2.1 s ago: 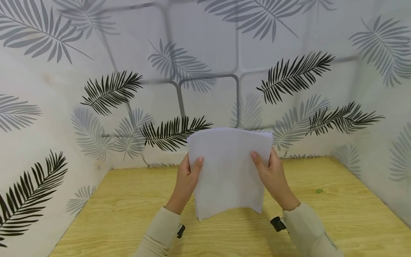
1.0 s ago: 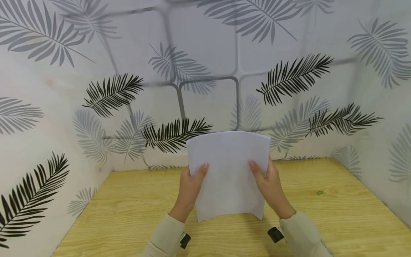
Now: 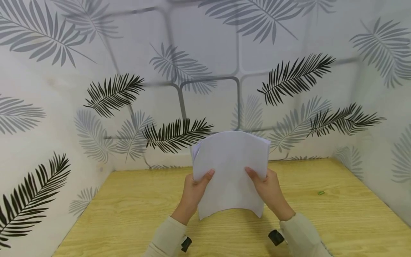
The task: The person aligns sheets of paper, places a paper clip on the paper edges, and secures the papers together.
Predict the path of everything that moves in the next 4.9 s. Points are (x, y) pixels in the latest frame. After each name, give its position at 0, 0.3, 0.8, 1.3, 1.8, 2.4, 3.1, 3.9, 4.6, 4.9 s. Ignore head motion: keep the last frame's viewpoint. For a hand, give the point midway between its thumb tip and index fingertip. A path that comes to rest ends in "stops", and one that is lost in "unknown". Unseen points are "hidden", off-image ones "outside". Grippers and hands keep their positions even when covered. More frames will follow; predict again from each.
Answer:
stack of white paper sheets: (231, 172) (230, 172) (230, 178) (230, 188) (231, 196) (232, 198) (233, 199) (232, 200) (235, 201) (235, 202)
left hand: (214, 170) (213, 169) (212, 168) (212, 172) (212, 178) (212, 180) (211, 179) (202, 166) (204, 170) (204, 171)
right hand: (244, 166) (245, 165) (245, 165) (245, 169) (244, 174) (244, 176) (245, 177) (245, 178) (249, 180) (251, 180)

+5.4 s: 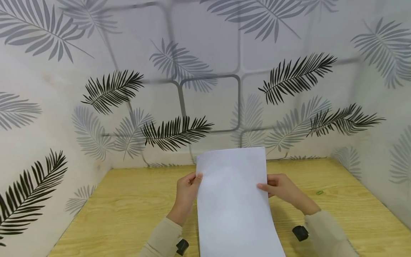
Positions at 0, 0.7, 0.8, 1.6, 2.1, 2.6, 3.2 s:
right hand: (254, 180) (262, 184) (263, 184) (273, 181) (279, 176) (287, 173) (295, 169)

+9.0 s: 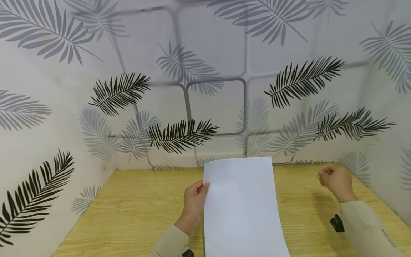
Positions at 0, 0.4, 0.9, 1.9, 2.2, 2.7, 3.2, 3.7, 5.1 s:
green paper clip: (319, 176) (316, 172) (314, 168) (303, 157) (300, 156) (293, 154) (287, 151) (279, 153) (247, 160)
right hand: (312, 169) (309, 165) (307, 162) (298, 151) (296, 151) (290, 150) (283, 147) (276, 148) (244, 156)

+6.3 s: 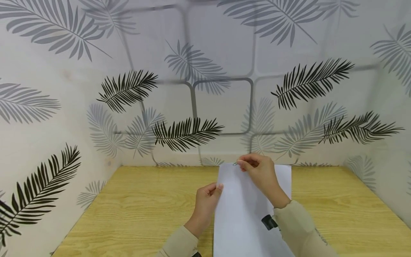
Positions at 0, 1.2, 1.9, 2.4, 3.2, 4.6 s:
right hand: (236, 159) (234, 159) (235, 161) (234, 163) (234, 162) (231, 166)

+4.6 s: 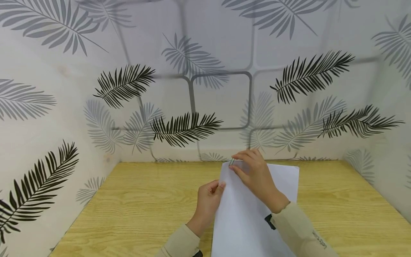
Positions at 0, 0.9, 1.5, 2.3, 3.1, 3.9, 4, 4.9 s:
stack of white paper sheets: (256, 213) (255, 213) (255, 214) (256, 215) (252, 212) (247, 206) stops
green paper clip: (232, 162) (230, 165) (229, 166) (229, 167) (226, 166) (218, 161) (216, 161) (215, 158)
left hand: (227, 179) (226, 180) (227, 180) (227, 181) (223, 180) (216, 177) stops
right hand: (230, 161) (229, 163) (228, 164) (228, 164) (235, 159) (269, 174) (267, 179) (267, 192)

